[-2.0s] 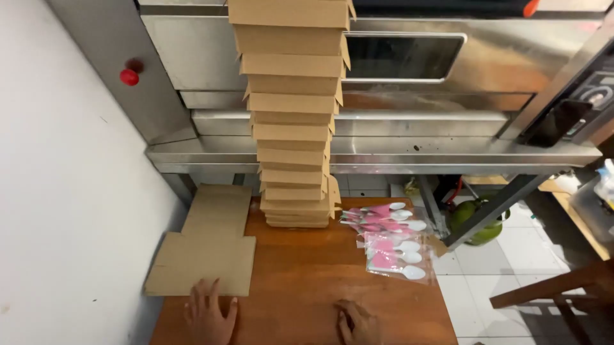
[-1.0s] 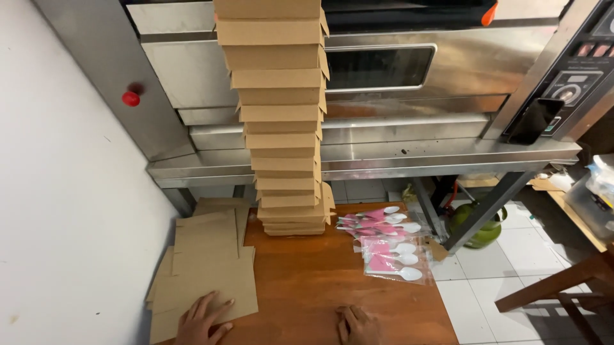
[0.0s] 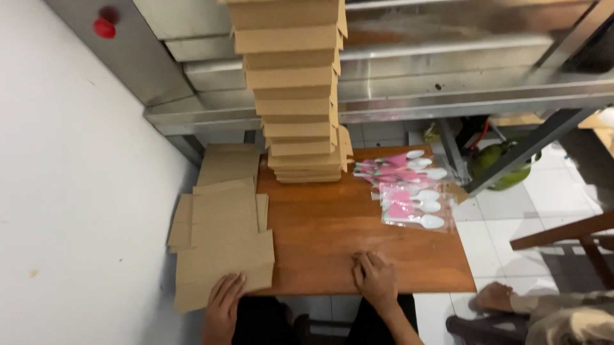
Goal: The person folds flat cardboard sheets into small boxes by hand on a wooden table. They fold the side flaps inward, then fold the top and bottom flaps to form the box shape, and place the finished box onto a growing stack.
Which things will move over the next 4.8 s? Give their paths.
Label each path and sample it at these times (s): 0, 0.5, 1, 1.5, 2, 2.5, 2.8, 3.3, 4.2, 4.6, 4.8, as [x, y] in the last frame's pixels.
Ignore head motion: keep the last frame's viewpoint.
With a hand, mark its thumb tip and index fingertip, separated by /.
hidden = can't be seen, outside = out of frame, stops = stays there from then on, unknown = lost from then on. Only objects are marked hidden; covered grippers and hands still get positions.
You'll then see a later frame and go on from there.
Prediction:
flat brown cardboard box blank: [224, 244] [212, 234] [261, 255] [314, 251] [316, 246] [320, 245] [318, 244] [319, 241] [322, 232] stops
left hand: [239, 295]/[243, 278] [217, 267]/[220, 262] [278, 302]/[283, 300] [342, 299]/[343, 305] [306, 282]/[308, 266] [304, 275]/[306, 263] [300, 277]/[306, 262] [306, 276]/[304, 260] [313, 272]/[309, 247] stops
right hand: [360, 260]/[355, 259] [362, 262]/[356, 262] [361, 262]/[357, 258] [345, 326]/[348, 295] [355, 282]/[356, 264] [329, 291]/[321, 281] [310, 306]/[302, 285] [382, 291]/[379, 269] [317, 285]/[310, 267] [327, 282]/[320, 260] [349, 282]/[345, 259]

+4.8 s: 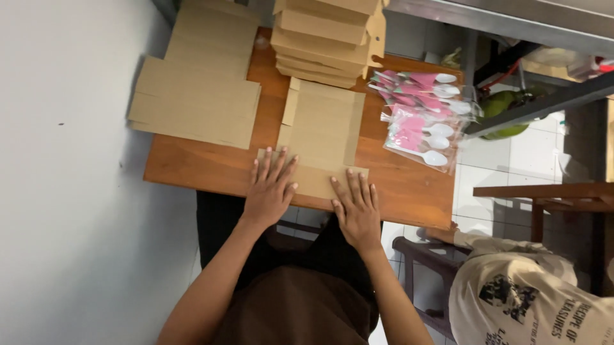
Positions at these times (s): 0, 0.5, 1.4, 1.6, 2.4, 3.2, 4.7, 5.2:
left hand: [296, 183]/[298, 158] [296, 185]/[298, 160] [296, 186]/[299, 162] [299, 189]/[299, 164] [242, 209]/[244, 202] [288, 221]/[291, 205] [266, 203]/[254, 187] [268, 197]/[253, 171]
right hand: [333, 201]/[334, 178] [358, 202]/[372, 182] [350, 200]/[368, 177] [337, 202]/[369, 174] [360, 230]/[369, 215] [310, 227]/[321, 207] [352, 214]/[376, 199] [351, 204]/[367, 191]

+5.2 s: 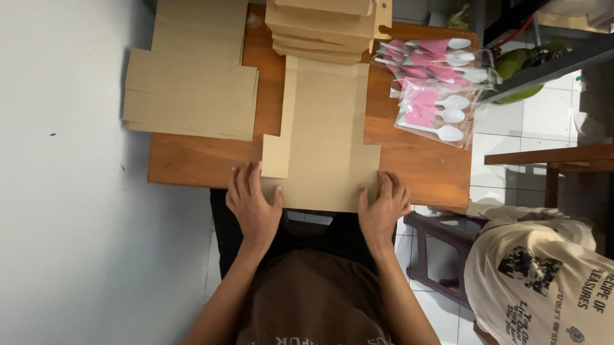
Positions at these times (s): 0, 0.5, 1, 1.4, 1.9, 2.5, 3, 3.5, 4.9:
flat brown cardboard box blank: [323, 141] [321, 139] [318, 138] [316, 143] [320, 141] [317, 150] [322, 147] [323, 146] [322, 163]
left hand: [278, 190]/[260, 164] [311, 169]/[311, 154] [313, 171]/[305, 143] [316, 176]/[308, 151] [334, 196]/[337, 191] [300, 169]/[300, 151] [300, 147]/[291, 118] [327, 160]/[313, 130] [300, 138]/[282, 111]
right hand: [364, 189]/[379, 174] [333, 169]/[327, 160] [322, 183]/[328, 161] [301, 229]/[295, 211] [347, 172]/[338, 162] [347, 186]/[332, 171] [350, 141]/[352, 139] [332, 148]/[338, 138] [350, 137]/[377, 111]

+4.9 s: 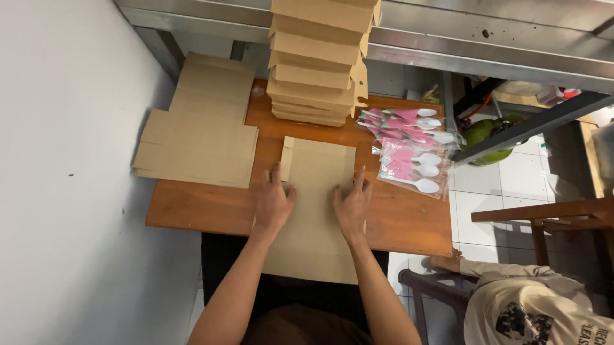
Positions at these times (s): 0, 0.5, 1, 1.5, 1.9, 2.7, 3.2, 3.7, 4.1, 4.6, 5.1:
flat brown cardboard box blank: [314, 213] [314, 211] [313, 211] [313, 212] [314, 215] [315, 218] [316, 216] [315, 217] [316, 216] [306, 217] [292, 219]
left hand: [293, 189]/[278, 165] [308, 185]/[301, 168] [307, 179]/[304, 163] [310, 186]/[312, 171] [300, 174]/[298, 159] [313, 172]/[312, 153] [317, 170]/[318, 156] [317, 173]/[321, 153] [314, 176]/[320, 164] [293, 254]/[286, 235] [254, 243]/[255, 231]
right hand: [339, 189]/[363, 167] [326, 180]/[327, 167] [325, 185]/[324, 174] [323, 190]/[324, 184] [341, 169]/[346, 161] [331, 166]/[338, 155] [326, 162]/[327, 152] [328, 161]/[332, 157] [325, 173]/[325, 162] [337, 180]/[341, 163] [352, 183]/[353, 164]

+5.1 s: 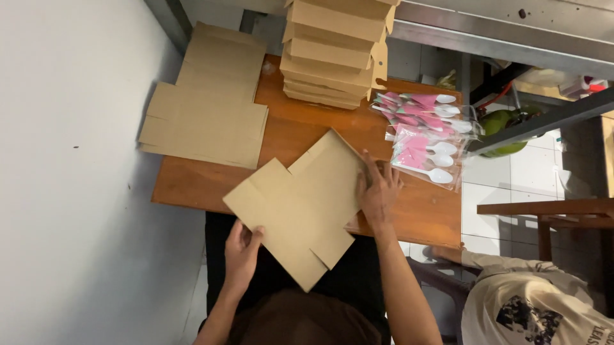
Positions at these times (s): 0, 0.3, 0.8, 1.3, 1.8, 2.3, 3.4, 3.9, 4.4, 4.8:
flat brown cardboard box blank: [299, 205] [289, 179] [279, 177] [283, 171] [282, 171] [281, 171] [284, 175] stops
left hand: [260, 227]/[262, 215] [230, 174]/[211, 154] [310, 191]/[308, 170] [313, 184]/[310, 161] [312, 184]/[309, 160] [312, 185]/[308, 159] [304, 155]/[307, 133] [304, 154]/[306, 134] [318, 173]/[323, 151] [293, 171]/[291, 157]
right hand: [362, 171]/[365, 152] [370, 188]/[377, 168] [355, 180]/[350, 172] [357, 166]/[361, 142] [337, 174]/[339, 170] [329, 160]/[323, 136] [323, 173]/[323, 154] [331, 180]/[330, 162] [329, 168]/[331, 147] [329, 168]/[331, 147]

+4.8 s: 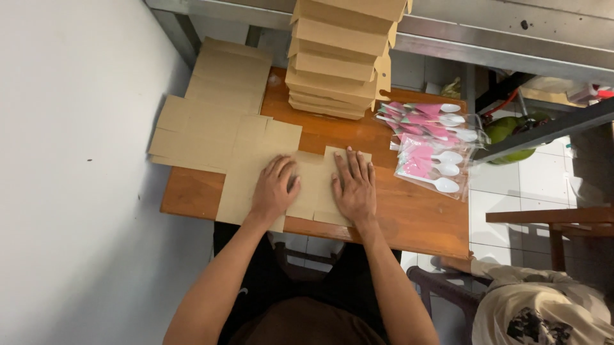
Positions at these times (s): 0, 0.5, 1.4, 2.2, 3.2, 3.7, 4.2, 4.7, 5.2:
left hand: [298, 179]/[295, 165] [298, 149]/[303, 131] [289, 175]/[295, 155] [264, 172]/[263, 165] [258, 148]/[261, 115] [246, 135]/[246, 134] [259, 174]/[258, 149] [256, 170]/[230, 140] [250, 159]/[245, 137]

